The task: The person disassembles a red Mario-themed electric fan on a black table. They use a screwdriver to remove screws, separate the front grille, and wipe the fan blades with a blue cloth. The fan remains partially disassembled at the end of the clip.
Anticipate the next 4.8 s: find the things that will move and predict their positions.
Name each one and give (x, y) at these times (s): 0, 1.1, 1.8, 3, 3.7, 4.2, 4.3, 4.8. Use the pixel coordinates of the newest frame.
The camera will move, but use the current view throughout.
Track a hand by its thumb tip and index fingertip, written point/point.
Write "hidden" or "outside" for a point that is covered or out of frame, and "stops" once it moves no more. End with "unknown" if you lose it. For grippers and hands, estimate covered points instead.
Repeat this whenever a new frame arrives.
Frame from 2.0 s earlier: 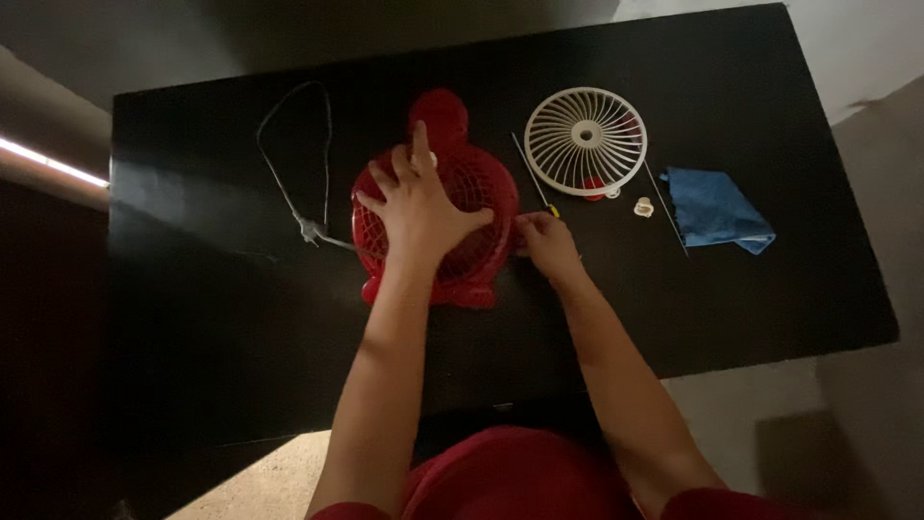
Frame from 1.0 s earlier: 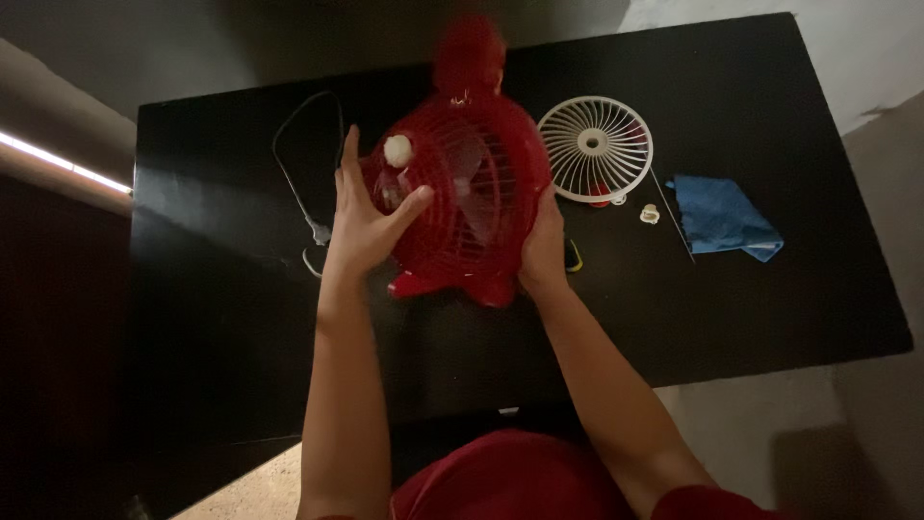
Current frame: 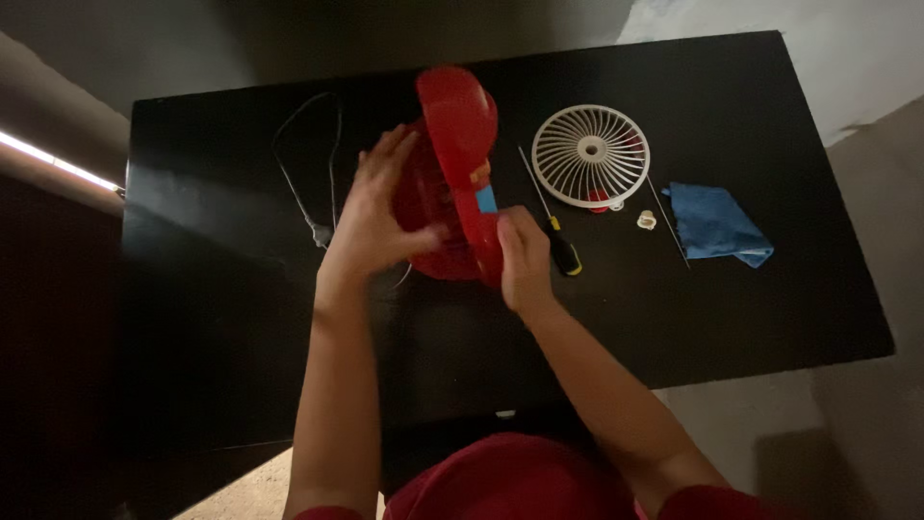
red electric fan: (448, 191) (454, 188) (461, 189) (467, 190) (498, 232) (476, 239) (464, 235) (447, 223)
left hand: (448, 236)/(417, 127) (468, 266)/(431, 144) (490, 182)/(439, 69) (482, 245)/(389, 166) (506, 257)/(420, 183) (488, 281)/(440, 199) (475, 279)/(436, 204) (454, 266)/(451, 238)
right hand: (507, 221)/(494, 233) (501, 215)/(494, 229) (487, 144)/(478, 51) (590, 146)/(569, 76) (668, 215)/(643, 158) (586, 251)/(573, 245) (563, 253)/(555, 246) (546, 264)/(554, 252)

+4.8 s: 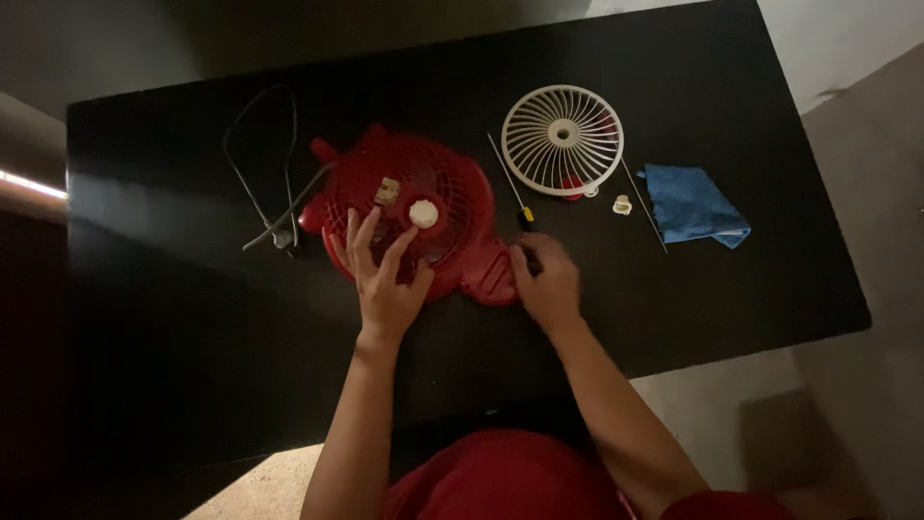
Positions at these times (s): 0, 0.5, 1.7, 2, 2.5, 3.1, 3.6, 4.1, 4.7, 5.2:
yellow and black screwdriver: (527, 217) (529, 229) (383, 240) (364, 295) (367, 355) (367, 346) (408, 286) (397, 312) (367, 296) (372, 330)
left hand: (422, 258)/(417, 230) (419, 266)/(415, 232) (475, 307)/(448, 283) (436, 290)/(444, 277) (440, 285)/(446, 275) (443, 286)/(443, 286) (442, 284)/(446, 274) stops
right hand: (518, 249)/(525, 236) (552, 243)/(568, 217) (495, 283)/(507, 231) (497, 278)/(481, 266) (483, 272)/(462, 254) (478, 248)/(451, 249) (495, 200)/(455, 207) (469, 250)/(467, 217) (497, 227)/(455, 208) (510, 269)/(462, 230)

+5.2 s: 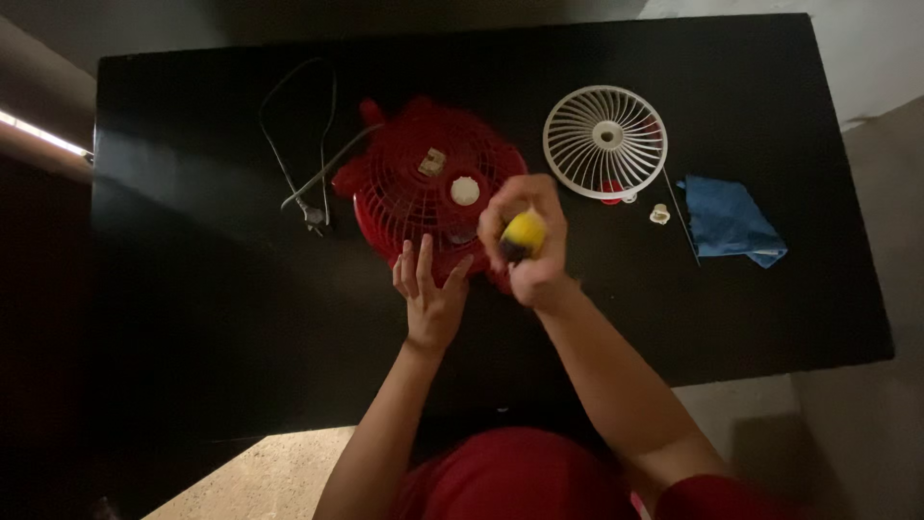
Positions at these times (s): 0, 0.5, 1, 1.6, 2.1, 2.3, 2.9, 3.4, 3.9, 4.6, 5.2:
yellow and black screwdriver: (520, 238) (513, 216) (469, 242) (540, 213) (524, 211) (510, 203) (474, 205) (507, 217) (459, 222) (468, 207) (499, 178)
left hand: (459, 268)/(466, 256) (463, 268)/(468, 260) (463, 267)/(463, 259) (457, 263)/(463, 254) (458, 263)/(462, 251) (463, 275)/(461, 257) (490, 214)/(486, 173) (507, 235)/(512, 190) (506, 216)/(458, 208) (500, 221)/(468, 195) (540, 192)/(505, 155)
right hand: (549, 248)/(501, 207) (549, 203)/(495, 217) (488, 228)/(463, 231) (575, 198)/(518, 180) (540, 226)/(510, 186) (539, 211)/(496, 192) (486, 249)/(476, 211) (482, 262)/(483, 249) stops

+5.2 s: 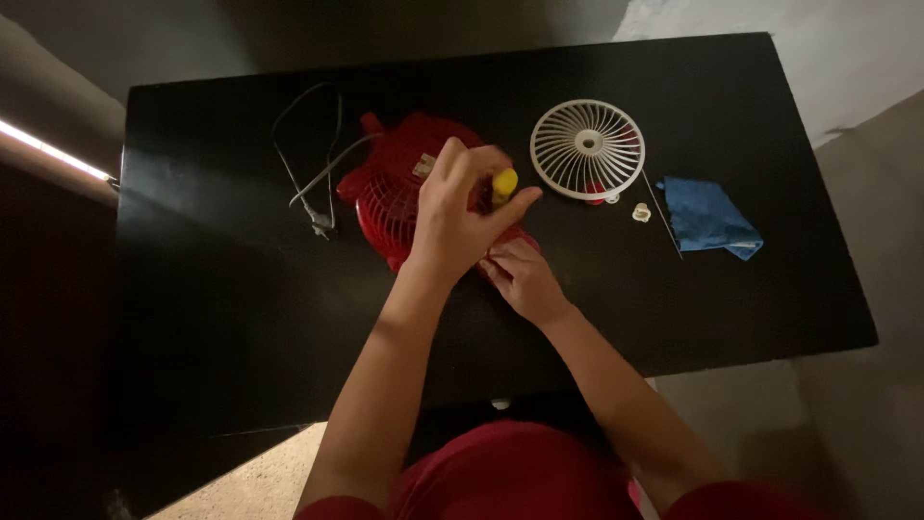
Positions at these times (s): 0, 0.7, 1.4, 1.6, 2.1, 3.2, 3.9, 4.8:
yellow and black screwdriver: (501, 188) (473, 179) (481, 184) (498, 177) (495, 197) (476, 209) (490, 206) (501, 202)
left hand: (538, 195)/(504, 162) (505, 180)/(461, 166) (527, 175)/(495, 158) (493, 186)/(509, 138) (506, 201)/(517, 159) (503, 212)/(465, 205) (517, 215)/(492, 188) (514, 220)/(496, 186)
right hand: (488, 268)/(487, 255) (485, 267)/(487, 257) (475, 219)/(500, 190) (495, 216)/(506, 187) (483, 228)/(510, 183) (464, 234)/(499, 183) (475, 224)/(507, 197) (484, 225)/(510, 191)

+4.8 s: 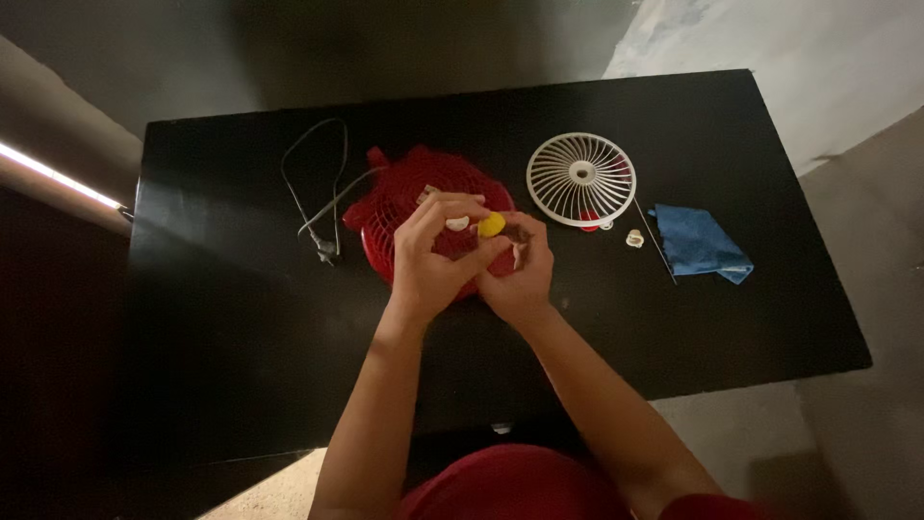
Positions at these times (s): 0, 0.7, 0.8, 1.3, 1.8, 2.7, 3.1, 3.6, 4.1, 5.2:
yellow and black screwdriver: (491, 227) (516, 218) (534, 214) (591, 210) (569, 195) (516, 187) (534, 197) (550, 174) (553, 194) (554, 194)
left hand: (502, 243)/(485, 212) (473, 303)/(478, 303) (477, 306)/(480, 304) (477, 297)/(481, 300) (479, 297)/(480, 304) (481, 296)/(483, 305) (479, 297)/(482, 303) (479, 300)/(482, 305) (481, 299)/(481, 307) (505, 304)/(485, 306)
right hand: (477, 248)/(499, 216) (514, 234)/(521, 189) (519, 233)/(542, 183) (565, 219)/(574, 187) (550, 203)/(551, 176) (526, 165)/(488, 200) (542, 155)/(524, 178) (534, 154)/(539, 157) (581, 148)/(567, 159) (559, 191)/(555, 166)

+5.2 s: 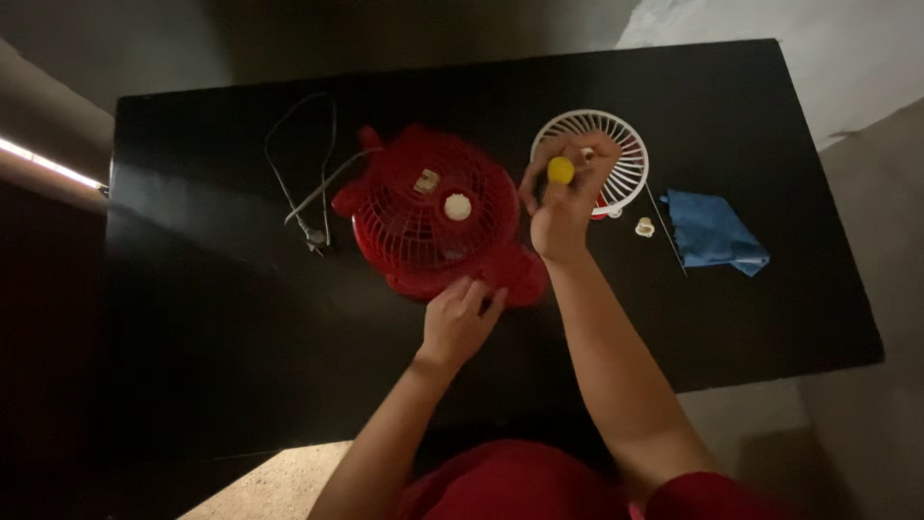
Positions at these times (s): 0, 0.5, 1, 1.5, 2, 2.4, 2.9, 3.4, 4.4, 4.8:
yellow and black screwdriver: (559, 175) (549, 155) (552, 163) (544, 143) (525, 163) (538, 171) (541, 152) (537, 174) (537, 150) (527, 148)
left hand: (504, 290)/(484, 291) (540, 293)/(534, 250) (544, 302)/(534, 247) (540, 299)/(536, 249) (540, 301)/(533, 249) (539, 299)/(531, 250) (540, 298)/(536, 248) (540, 305)/(540, 242) stops
right hand: (565, 171)/(561, 144) (531, 147)/(548, 131) (531, 155)/(557, 133) (541, 150)/(542, 127) (537, 153)/(509, 135) (555, 168)/(530, 133) (546, 154)/(531, 125) (515, 184)/(537, 142) (523, 147)/(533, 131) (514, 154)/(518, 135)

